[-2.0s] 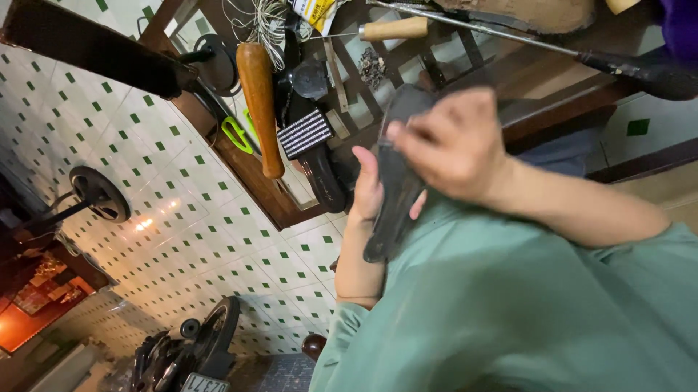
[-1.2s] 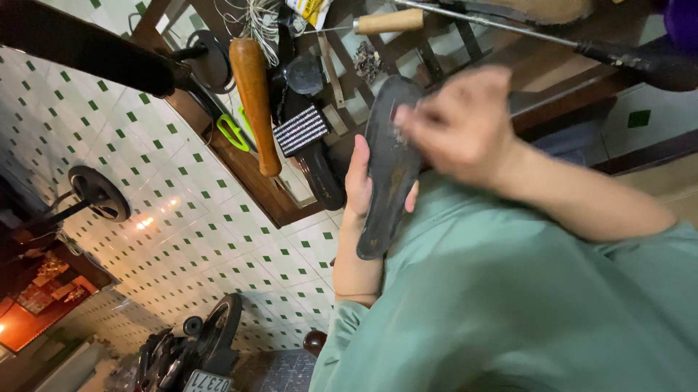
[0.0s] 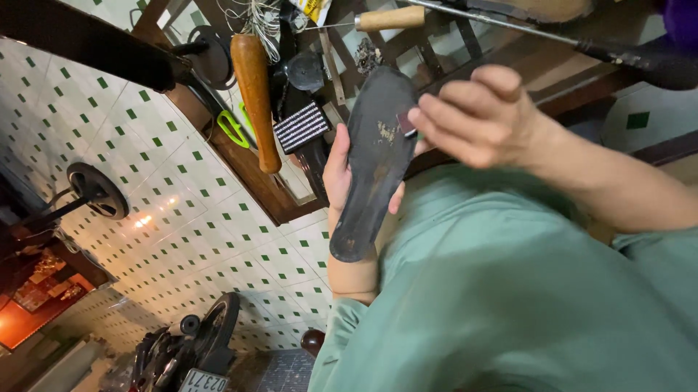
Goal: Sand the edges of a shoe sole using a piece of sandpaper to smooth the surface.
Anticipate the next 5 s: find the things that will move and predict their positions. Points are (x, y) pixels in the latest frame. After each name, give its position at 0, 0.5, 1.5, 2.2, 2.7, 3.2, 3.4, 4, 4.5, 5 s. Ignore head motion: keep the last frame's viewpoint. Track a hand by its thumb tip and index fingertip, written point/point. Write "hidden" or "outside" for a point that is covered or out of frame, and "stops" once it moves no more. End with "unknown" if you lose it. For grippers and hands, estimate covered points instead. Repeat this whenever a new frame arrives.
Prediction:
black shoe sole: (374, 162) (378, 163) (382, 150) (388, 158) (387, 163) (394, 166) (389, 174) (383, 170) (375, 164) (370, 166)
folded maroon sandpaper strip: (411, 118) (413, 122) (384, 159) (390, 125) (394, 102) (396, 108) (409, 103) (422, 102) (428, 97) (429, 95)
left hand: (341, 125)/(400, 115) (348, 135)/(399, 122) (353, 130)/(409, 135) (366, 134)/(400, 114) (364, 148)/(392, 126) (396, 176)/(395, 124) (385, 187)/(398, 121) (379, 191)/(388, 129) (369, 188)/(376, 137) (360, 182)/(377, 161)
right hand: (405, 140)/(419, 121) (412, 127)/(413, 127) (388, 198)/(385, 156) (387, 116)/(400, 118) (397, 96)/(411, 95) (405, 97)/(397, 103) (403, 82)/(405, 93) (410, 139)/(405, 140) (416, 129)/(418, 141) (413, 136)/(418, 135)

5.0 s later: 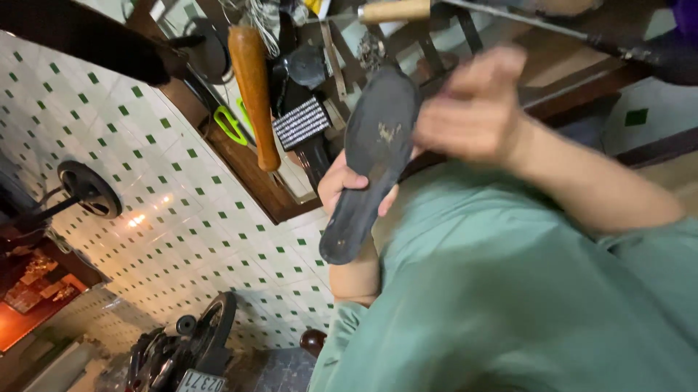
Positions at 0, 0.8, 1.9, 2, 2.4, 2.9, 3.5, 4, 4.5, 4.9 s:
black shoe sole: (373, 163) (402, 158) (384, 176) (377, 173) (376, 173) (383, 179) (389, 185) (394, 183) (388, 182) (387, 180)
folded maroon sandpaper strip: (434, 90) (411, 94) (399, 99) (408, 83) (408, 85) (407, 83) (397, 103) (443, 65) (401, 114) (422, 84)
left hand: (362, 180)/(379, 159) (403, 187)/(419, 118) (325, 151)/(360, 90) (314, 143)/(348, 81) (312, 140)/(359, 81) (332, 124)/(420, 142) (347, 121)/(426, 126) (336, 126)/(434, 138) (333, 105)/(431, 101) (357, 118)/(432, 134)
right hand: (417, 132)/(423, 132) (417, 99)/(420, 103) (389, 106)/(416, 96) (425, 69)/(421, 80) (434, 69)/(420, 80) (387, 131)/(386, 117) (418, 206)/(382, 156) (427, 118)/(404, 106) (407, 212)/(380, 170) (418, 178)/(396, 144)

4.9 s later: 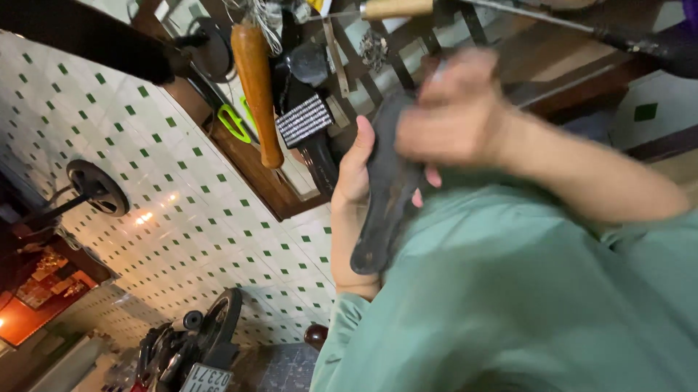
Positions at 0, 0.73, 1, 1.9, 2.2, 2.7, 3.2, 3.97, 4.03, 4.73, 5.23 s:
black shoe sole: (390, 180) (383, 178) (383, 178) (389, 180) (400, 179) (398, 177) (397, 175) (377, 177) (378, 173) (383, 174) (385, 175)
folded maroon sandpaper strip: (425, 84) (429, 129) (426, 135) (426, 110) (432, 79) (442, 65) (451, 54) (430, 91) (435, 83) (427, 75) (427, 81)
left hand: (361, 118)/(436, 133) (347, 111)/(414, 89) (356, 117)/(422, 94) (360, 122)/(430, 115) (360, 123)/(442, 140) (354, 130)/(429, 156) (356, 138)/(432, 124) (343, 142)/(398, 108) (340, 140)/(394, 105) (346, 126)/(418, 144) (350, 126)/(421, 153)
right hand: (421, 178)/(400, 143) (408, 173)/(421, 164) (404, 212)/(417, 185) (410, 200)/(409, 167) (406, 128)/(412, 129) (413, 173)/(402, 133) (489, 32)/(453, 39) (436, 91)/(438, 89) (442, 84)/(442, 83) (419, 140)/(414, 133) (430, 128)/(402, 130)

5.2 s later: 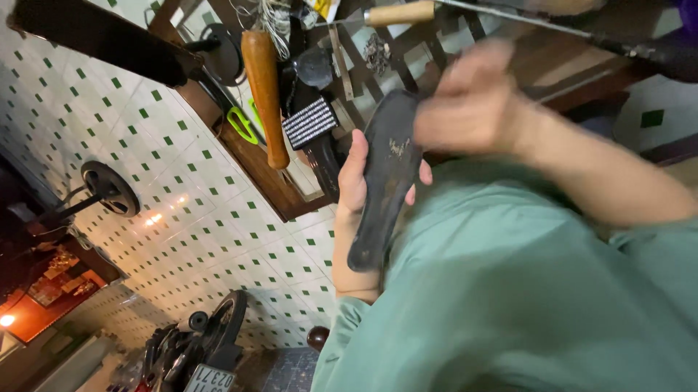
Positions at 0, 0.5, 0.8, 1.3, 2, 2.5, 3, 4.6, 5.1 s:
black shoe sole: (387, 176) (393, 167) (392, 173) (395, 176) (411, 180) (403, 177) (404, 168) (398, 171) (394, 162)
folded maroon sandpaper strip: (429, 85) (415, 154) (415, 146) (427, 114) (443, 76) (438, 90) (430, 76) (437, 76) (424, 130)
left hand: (354, 128)/(423, 155) (371, 123)/(417, 149) (359, 131)/(435, 133) (363, 136)/(437, 136) (368, 143)/(437, 153) (414, 190)/(432, 158) (411, 185)/(413, 149) (362, 143)/(423, 168) (365, 134)/(431, 147)
right hand: (431, 130)/(404, 133) (408, 170)/(409, 161) (409, 183)/(407, 173) (420, 148)/(410, 147) (421, 107)/(418, 97) (429, 134)/(416, 113) (433, 120)/(416, 112) (408, 158)/(406, 134) (415, 156)/(410, 156)

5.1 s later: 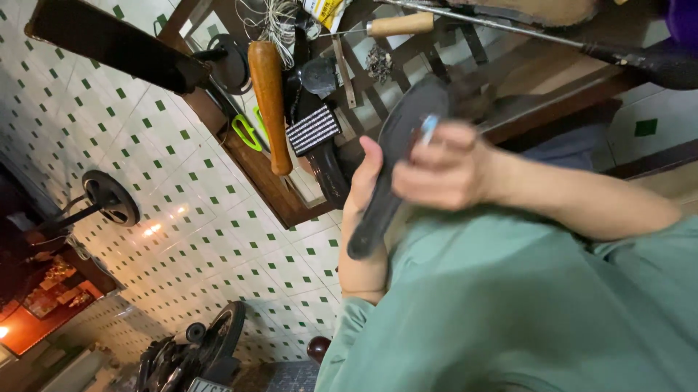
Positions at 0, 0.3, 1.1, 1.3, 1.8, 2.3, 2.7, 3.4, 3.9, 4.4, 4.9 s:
black shoe sole: (393, 167) (396, 168) (395, 154) (399, 163) (403, 160) (397, 156) (413, 145) (418, 127) (423, 112) (412, 102) (404, 98)
folded maroon sandpaper strip: (422, 136) (431, 129) (437, 117) (439, 107) (437, 132) (453, 85) (469, 64) (469, 69) (430, 145) (419, 132) (418, 121)
left hand: (364, 139)/(429, 151) (362, 138)/(423, 147) (361, 130)/(421, 147) (363, 136)/(428, 154) (370, 134)/(439, 139) (365, 129)/(430, 165) (398, 170)/(448, 155) (396, 133)/(433, 133) (400, 117)/(432, 105) (392, 110)/(415, 100) (380, 100)/(402, 94)
right hand: (414, 161)/(409, 162) (414, 153)/(412, 155) (421, 170)/(423, 156) (434, 133)/(431, 122) (420, 166)/(418, 168) (433, 115)/(434, 106) (455, 91)/(442, 90) (462, 103)/(437, 113) (434, 157)/(422, 156) (410, 174)/(400, 185) (419, 145)/(404, 150)

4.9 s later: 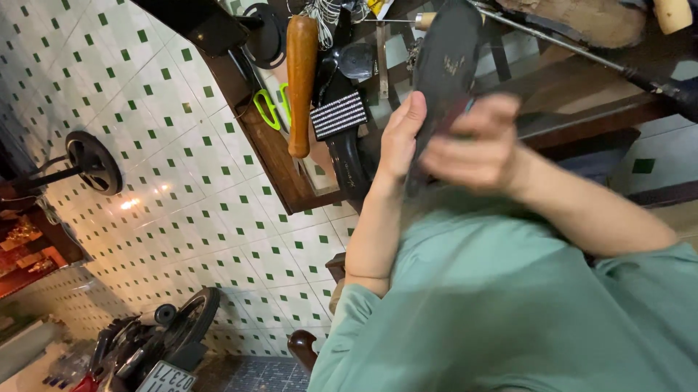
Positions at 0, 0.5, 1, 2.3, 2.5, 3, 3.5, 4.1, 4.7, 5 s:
black shoe sole: (442, 95) (435, 90) (436, 90) (434, 94) (428, 92) (353, 144) (440, 134) (423, 145) (433, 149) (442, 143)
folded maroon sandpaper strip: (454, 120) (455, 117) (442, 147) (438, 148) (436, 145) (444, 160) (497, 94) (519, 86) (461, 119) (447, 136)
left hand: (418, 94)/(440, 91) (412, 92)/(435, 87) (411, 99)/(474, 98) (404, 96)/(481, 115) (393, 91)/(469, 106) (382, 144)/(349, 103) (320, 170)/(331, 154) (379, 159)/(416, 106) (378, 148)/(441, 118) (381, 144)/(443, 122)
right hand: (452, 143)/(433, 146) (450, 158)/(429, 160) (425, 179)/(417, 180) (410, 189)/(408, 187) (426, 164)/(407, 168) (443, 167)/(445, 166) (496, 95)/(503, 93) (510, 94)/(493, 95) (449, 136)/(439, 142) (458, 186)/(427, 154)

